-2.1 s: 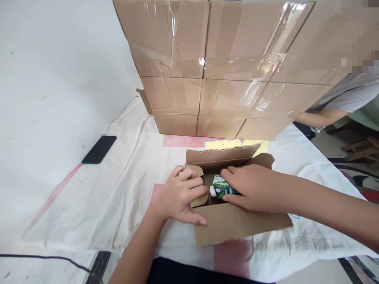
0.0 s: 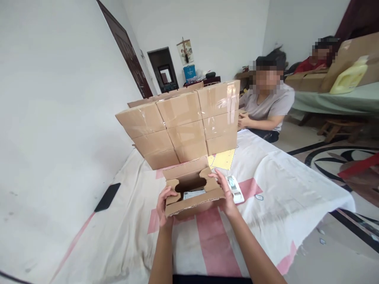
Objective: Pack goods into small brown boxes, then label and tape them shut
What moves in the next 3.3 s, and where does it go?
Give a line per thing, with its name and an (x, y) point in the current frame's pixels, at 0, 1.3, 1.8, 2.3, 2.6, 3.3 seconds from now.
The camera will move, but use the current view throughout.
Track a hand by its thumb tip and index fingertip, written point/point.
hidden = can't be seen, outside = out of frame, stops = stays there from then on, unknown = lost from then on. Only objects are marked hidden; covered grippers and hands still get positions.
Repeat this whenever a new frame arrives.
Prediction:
left hand: (161, 226)/(169, 191) (170, 196)/(174, 183) (185, 195)/(186, 186) (184, 196)/(185, 187) (184, 195)/(185, 187) (181, 198)/(184, 188)
right hand: (230, 188)/(215, 170) (214, 189)/(213, 178) stops

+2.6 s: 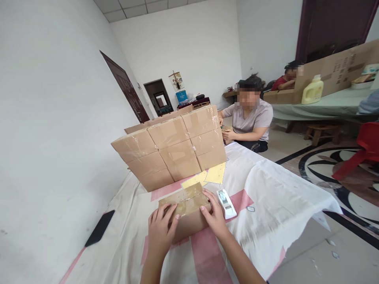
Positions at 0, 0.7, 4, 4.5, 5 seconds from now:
right hand: (202, 205)/(202, 192) (203, 205)/(202, 192) (205, 205)/(204, 192) (217, 207)/(214, 196) (230, 193)/(227, 192)

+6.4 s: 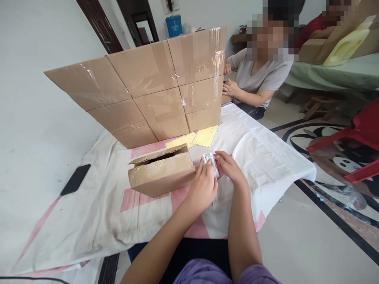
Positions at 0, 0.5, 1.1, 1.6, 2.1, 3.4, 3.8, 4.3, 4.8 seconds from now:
left hand: (213, 179)/(217, 174) (217, 171)/(215, 158) (217, 174)/(211, 158) (218, 172)/(211, 158) (219, 171)/(211, 157) unknown
right hand: (217, 156)/(214, 153) (213, 159)/(210, 155) (213, 159)/(210, 155) (221, 151)/(220, 147) (213, 152)/(212, 145) (217, 153)/(213, 147) stops

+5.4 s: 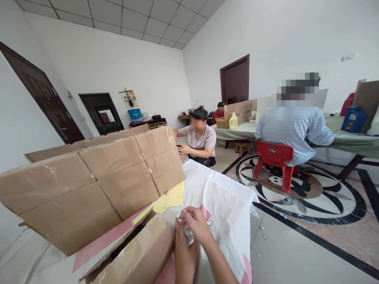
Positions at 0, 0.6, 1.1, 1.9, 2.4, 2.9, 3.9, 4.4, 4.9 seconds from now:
right hand: (182, 211)/(180, 214) (182, 210)/(181, 216) (184, 213)/(182, 218) (183, 227)/(181, 233) (191, 229)/(190, 236) (194, 232)/(196, 241) (189, 233)/(191, 240) (191, 236)/(194, 244) (193, 239)/(198, 248)

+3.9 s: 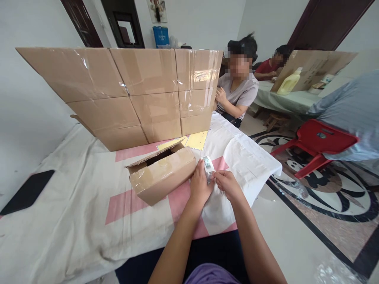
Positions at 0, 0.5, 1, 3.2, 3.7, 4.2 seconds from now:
left hand: (212, 178)/(203, 160) (212, 179)/(203, 160) (212, 178)/(203, 160) (170, 179)/(161, 164) stops
right hand: (212, 173)/(212, 179) (214, 176)/(214, 182) (213, 178)/(215, 186) (172, 158)/(173, 158) unknown

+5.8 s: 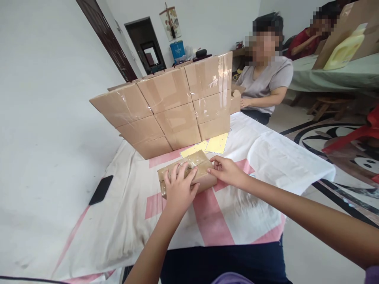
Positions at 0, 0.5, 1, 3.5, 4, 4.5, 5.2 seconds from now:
small brown cardboard box: (188, 176) (191, 176) (192, 180) (241, 113) (211, 115) hidden hidden
right hand: (208, 169)/(209, 165) (204, 165)/(210, 166) (204, 165)/(207, 166) (240, 127)/(260, 112) (182, 143)/(181, 146) (107, 154)/(110, 144) (119, 151)/(122, 142)

